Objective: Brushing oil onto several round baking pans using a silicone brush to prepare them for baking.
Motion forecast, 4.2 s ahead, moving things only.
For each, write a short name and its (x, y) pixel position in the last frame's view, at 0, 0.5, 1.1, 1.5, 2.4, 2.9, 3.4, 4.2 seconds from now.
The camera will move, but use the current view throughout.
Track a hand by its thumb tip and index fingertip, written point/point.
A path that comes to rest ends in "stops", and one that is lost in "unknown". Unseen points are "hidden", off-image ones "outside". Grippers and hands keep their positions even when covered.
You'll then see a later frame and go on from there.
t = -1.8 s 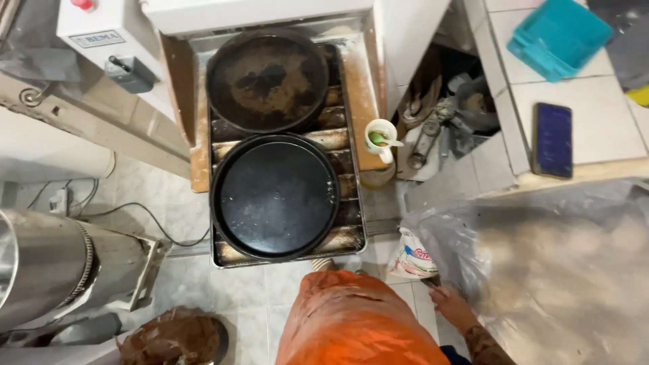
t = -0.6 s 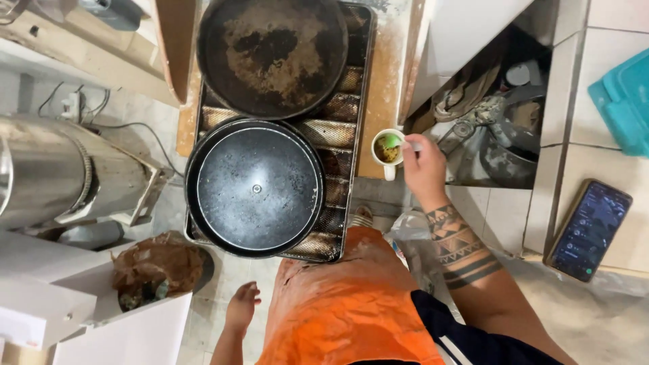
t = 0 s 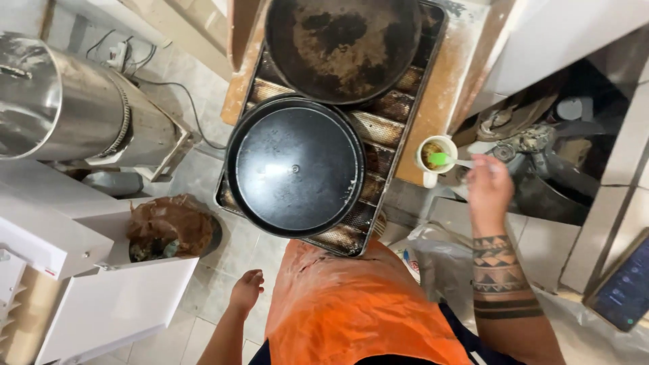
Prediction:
green silicone brush with translucent handle: (452, 161) (368, 151) (376, 161) (271, 166) (309, 208) (269, 213) (327, 213) (291, 200)
left hand: (258, 273)/(261, 273) (207, 205)/(213, 207) (224, 171)/(226, 179) (225, 167)/(226, 176) (231, 171)/(227, 178) (224, 165)/(226, 177) stops
right hand: (481, 165)/(476, 159) (384, 145)/(380, 142) (369, 152)/(369, 151) (249, 164)/(251, 160) (293, 198)/(298, 194) (247, 208)/(252, 208) (305, 214)/(307, 207) (265, 193)/(275, 196)

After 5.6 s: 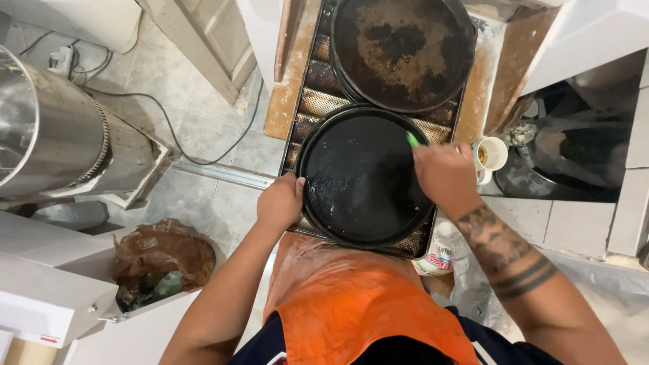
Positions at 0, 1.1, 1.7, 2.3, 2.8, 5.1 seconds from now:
green silicone brush with translucent handle: (417, 147) (332, 215) (360, 203) (436, 196) (450, 203) (450, 203)
black round baking pan: (367, 175) (369, 175) (369, 176) (368, 176) (390, 176) (370, 176)
left hand: (301, 178)/(294, 191) (301, 176)/(297, 189) (302, 182)/(298, 191) (307, 195)/(297, 191) (376, 190)/(368, 181) (313, 206)/(301, 211)
right hand: (412, 156)/(419, 157) (340, 208)/(336, 211) (367, 203)/(364, 200) (449, 201)/(442, 193) (538, 237)/(528, 221) unknown

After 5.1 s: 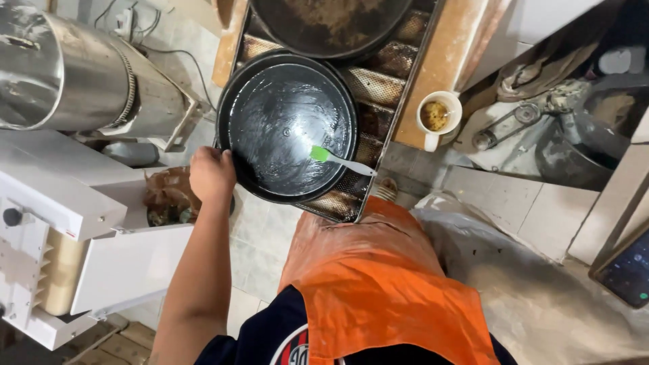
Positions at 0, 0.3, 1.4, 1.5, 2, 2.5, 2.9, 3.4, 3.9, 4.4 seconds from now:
green silicone brush with translucent handle: (340, 161) (340, 161) (392, 169) (391, 172) (404, 195) (368, 180) (451, 132) (438, 112) stops
black round baking pan: (289, 128) (287, 130) (247, 57) (266, 22) outside outside stops
left hand: (228, 154)/(218, 158) (229, 153)/(224, 162) (182, 119)/(187, 130) (210, 84)/(216, 93) (272, 35)/(281, 53) (218, 119)/(228, 123) (207, 192)/(213, 194) (234, 242)/(236, 247) (253, 236)/(256, 234) (258, 247)/(262, 247)

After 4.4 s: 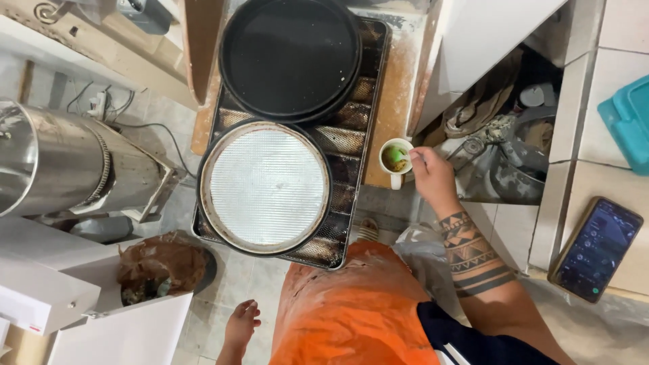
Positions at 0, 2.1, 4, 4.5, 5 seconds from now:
left hand: (253, 304)/(255, 303) (284, 268)/(280, 269) unknown
right hand: (417, 154)/(414, 152) (619, 290)/(602, 305) (426, 208)/(435, 208) (516, 286)/(553, 280) (524, 293)/(575, 287)

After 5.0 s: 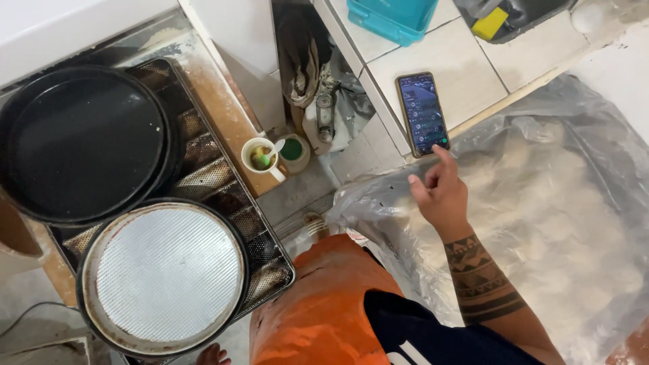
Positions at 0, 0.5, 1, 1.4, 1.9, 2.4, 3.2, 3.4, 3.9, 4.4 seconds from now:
green silicone brush with translucent handle: (271, 153) (271, 153) (271, 153) (271, 153) (271, 153) (272, 152) (284, 151) (243, 187) (165, 337) (93, 291)
left hand: (215, 344)/(215, 346) (240, 332)/(238, 338) (226, 333)/(236, 338) (229, 333)/(236, 335) (230, 342)/(234, 336) (227, 360)/(232, 356) outside outside (90, 342)/(105, 344) (95, 340)/(79, 338)
right hand: (414, 179)/(436, 148) (412, 180)/(425, 152) (435, 145)/(452, 118) (416, 119)/(423, 84) (420, 128)/(431, 98) (273, 152)/(280, 134) (308, 142)/(303, 146) (259, 175)/(251, 177) (148, 342)/(151, 331) (95, 319)/(97, 309)

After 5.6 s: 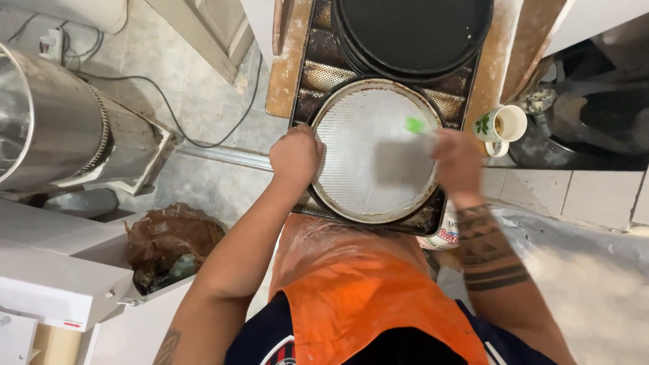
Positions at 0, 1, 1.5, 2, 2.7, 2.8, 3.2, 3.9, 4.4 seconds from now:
green silicone brush with translucent handle: (428, 132) (396, 176) (380, 153) (513, 166) (518, 126) (514, 122) (520, 125) (444, 142) (334, 145)
silver textured round baking pan: (374, 151) (379, 153) (388, 137) (405, 7) (421, 5) stops
dark worn round baking pan: hidden hidden (441, 159) (441, 159) (382, 155) (376, 154) (377, 156) (381, 158) (367, 163)
left hand: (314, 141)/(303, 139) (323, 138)/(315, 121) (341, 130)/(340, 107) (335, 16)/(312, 1) (302, 136)/(289, 123) (302, 151)/(287, 142) (298, 152)/(290, 148) (305, 145)/(313, 144) (295, 155)/(300, 145)
right hand: (435, 143)/(425, 140) (409, 194)/(407, 185) (387, 185)/(384, 179) (538, 197)/(530, 187) (517, 124)/(528, 121) (511, 117)/(515, 126) (536, 119)/(537, 129) (479, 138)/(480, 136) (355, 143)/(348, 133)

